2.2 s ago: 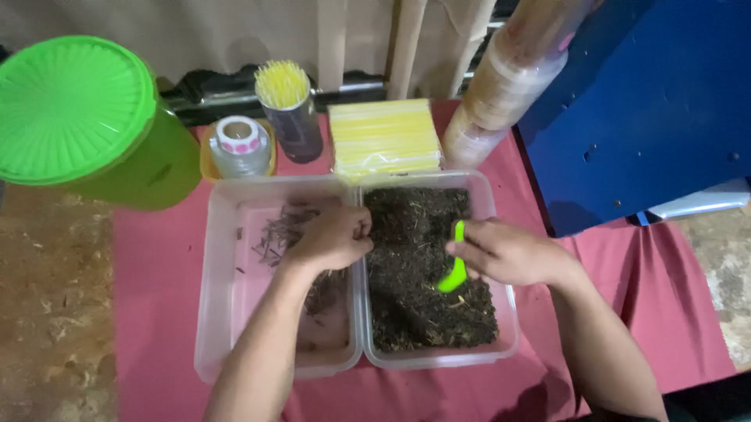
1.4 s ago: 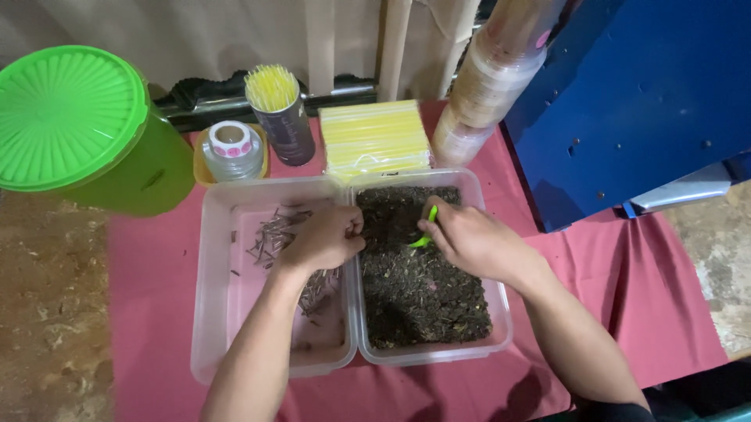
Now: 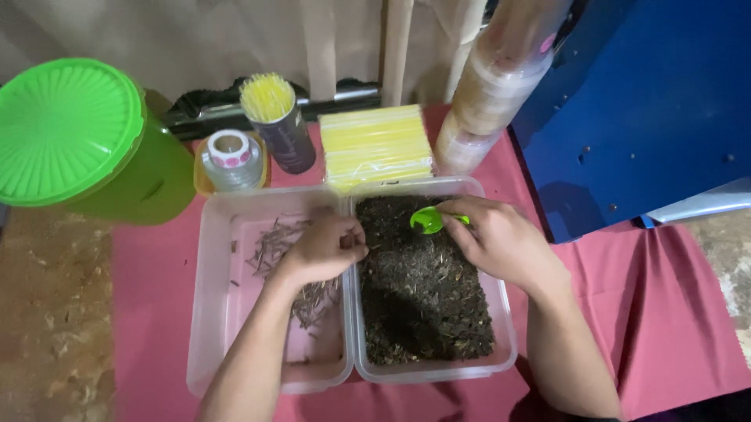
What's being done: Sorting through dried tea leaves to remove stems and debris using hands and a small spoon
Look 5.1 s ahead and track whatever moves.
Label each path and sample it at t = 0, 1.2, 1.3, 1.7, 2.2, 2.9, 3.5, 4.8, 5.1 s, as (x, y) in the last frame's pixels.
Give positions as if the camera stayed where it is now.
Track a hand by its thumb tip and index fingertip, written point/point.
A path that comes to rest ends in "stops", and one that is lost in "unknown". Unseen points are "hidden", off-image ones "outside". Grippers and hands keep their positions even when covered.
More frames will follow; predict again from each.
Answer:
small green plastic spoon: (434, 219) (413, 231) (417, 230) (419, 228) (426, 234) (429, 235) (431, 232) (431, 240) (407, 217)
left hand: (364, 252)/(364, 253) (375, 241)/(378, 240) (373, 241)/(377, 239) (358, 236)/(367, 235) (365, 265)/(368, 263) (387, 246)/(387, 250) (349, 273)/(346, 277) (375, 223)/(370, 225) (376, 224)/(374, 227)
right hand: (446, 221)/(438, 213) (423, 232)/(416, 226) (427, 232)/(423, 224) (430, 232)/(420, 219) (438, 235)/(430, 226) (439, 239)/(434, 232) (443, 234)/(433, 231) (438, 239)/(434, 244) (421, 232)/(411, 225)

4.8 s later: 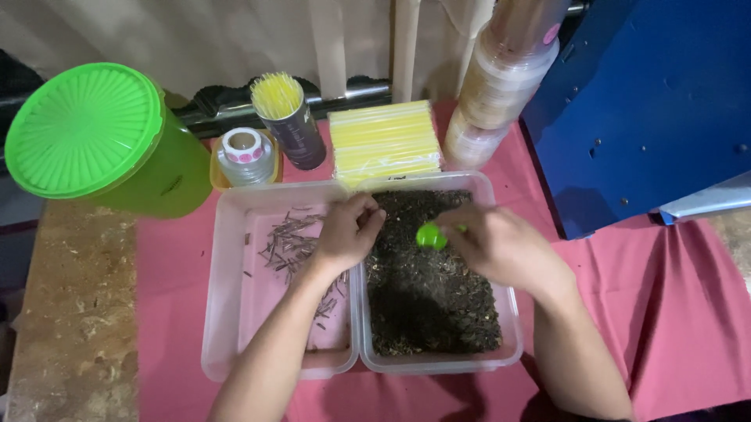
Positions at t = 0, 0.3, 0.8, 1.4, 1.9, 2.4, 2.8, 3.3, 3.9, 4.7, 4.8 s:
small green plastic spoon: (435, 234) (413, 212) (453, 216) (437, 214) (438, 221) (439, 228) (438, 202) (425, 231) (433, 232) stops
left hand: (384, 218)/(379, 220) (385, 220)/(382, 223) (376, 203)/(377, 213) (372, 200)/(381, 213) (379, 206)/(384, 214) (381, 212)/(384, 215) (379, 210)/(385, 214) (381, 212)/(382, 215) (379, 210)/(383, 213) (377, 215)/(385, 211) (376, 215)/(383, 213)
right hand: (442, 233)/(438, 239) (427, 227)/(418, 220) (460, 214)/(458, 212) (445, 219)/(443, 215) (421, 238)/(418, 236) (448, 227)/(443, 221) (452, 211)/(441, 200) (427, 230)/(418, 226) (421, 240)/(430, 256) (442, 230)/(433, 226) (440, 232)/(435, 228)

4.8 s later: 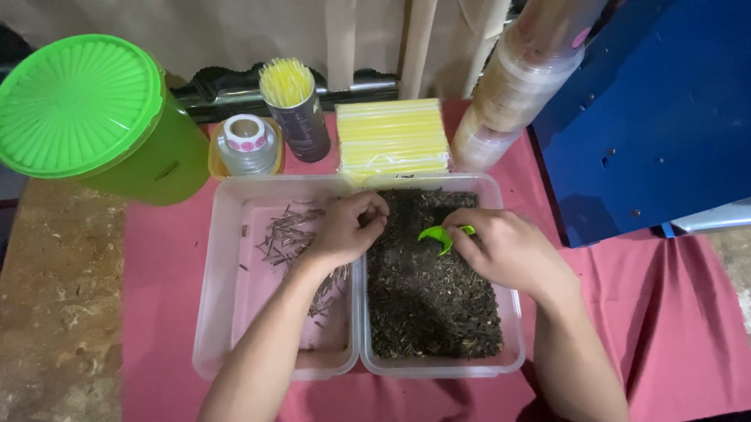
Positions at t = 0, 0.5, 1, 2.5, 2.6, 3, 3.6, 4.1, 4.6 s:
small green plastic spoon: (444, 236) (423, 250) (463, 276) (447, 245) (440, 229) (429, 231) (446, 263) (469, 238) (453, 282)
right hand: (450, 234)/(444, 230) (425, 243)/(436, 254) (449, 243)/(458, 250) (439, 215)/(439, 230) (431, 221)/(435, 238) (431, 230)/(427, 236) (438, 239)/(441, 249) (479, 234)/(476, 236) (434, 256)/(450, 275)

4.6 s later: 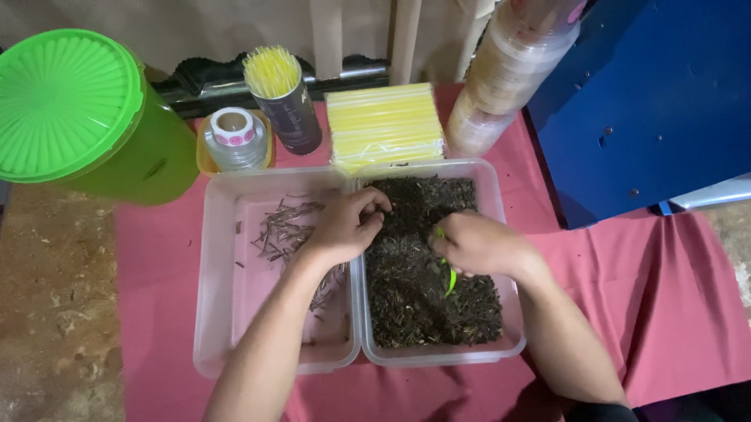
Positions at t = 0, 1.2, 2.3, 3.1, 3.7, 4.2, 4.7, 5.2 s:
small green plastic spoon: (452, 272) (434, 245) (410, 249) (408, 234) (422, 224) (402, 211) (418, 230) (404, 201)
left hand: (377, 215)/(388, 208) (401, 235)/(394, 210) (384, 205)/(388, 210) (383, 204)/(389, 208) (382, 203)/(390, 202) (375, 201)/(381, 188) stops
right hand: (432, 246)/(449, 265) (439, 224)/(442, 231) (420, 243)/(420, 250) (418, 227)/(409, 225) (432, 223)/(425, 217) (427, 222)/(414, 216) (437, 237)/(426, 240) (427, 222)/(413, 214)

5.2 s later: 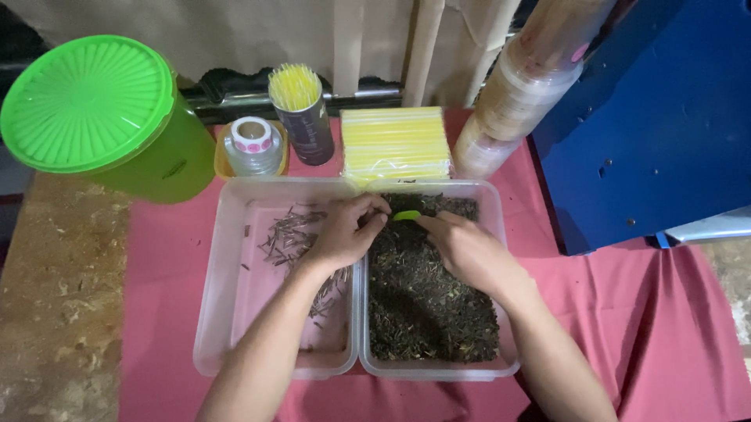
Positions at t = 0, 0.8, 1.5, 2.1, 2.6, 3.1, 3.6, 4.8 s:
small green plastic spoon: (410, 216) (459, 217) (432, 248) (451, 245) (447, 240) (437, 255) (449, 237) (446, 246)
left hand: (383, 211)/(391, 207) (386, 218)/(393, 217) (387, 219)/(393, 217) (388, 219)/(395, 219) (392, 270)/(391, 266) (395, 252)/(396, 249) (392, 232)/(394, 232) (325, 253)/(336, 242)
right hand: (430, 238)/(417, 229) (470, 216)/(469, 211) (440, 247)/(432, 246) (465, 243)/(460, 237) (461, 240)/(455, 226) (451, 248)/(442, 243) (462, 237)/(460, 231) (462, 236)/(453, 236)

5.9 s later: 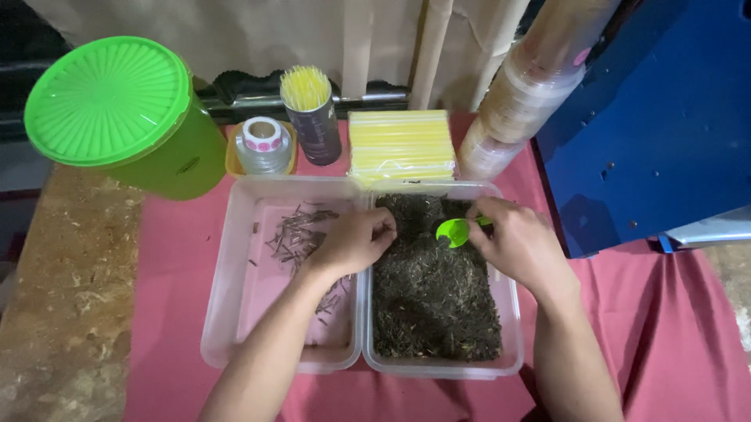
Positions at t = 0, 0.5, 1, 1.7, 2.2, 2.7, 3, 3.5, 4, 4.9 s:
small green plastic spoon: (458, 231) (434, 240) (441, 244) (426, 236) (417, 268) (455, 257) (440, 264) (466, 264) (473, 228) (433, 231)
right hand: (472, 227)/(479, 223) (447, 238)/(445, 233) (459, 243)/(451, 238) (442, 238)/(431, 224) (415, 261)/(411, 261) (462, 252)/(458, 244) (437, 253)/(445, 257) (454, 253)/(460, 249) (482, 220)/(489, 219) (441, 234)/(435, 225)

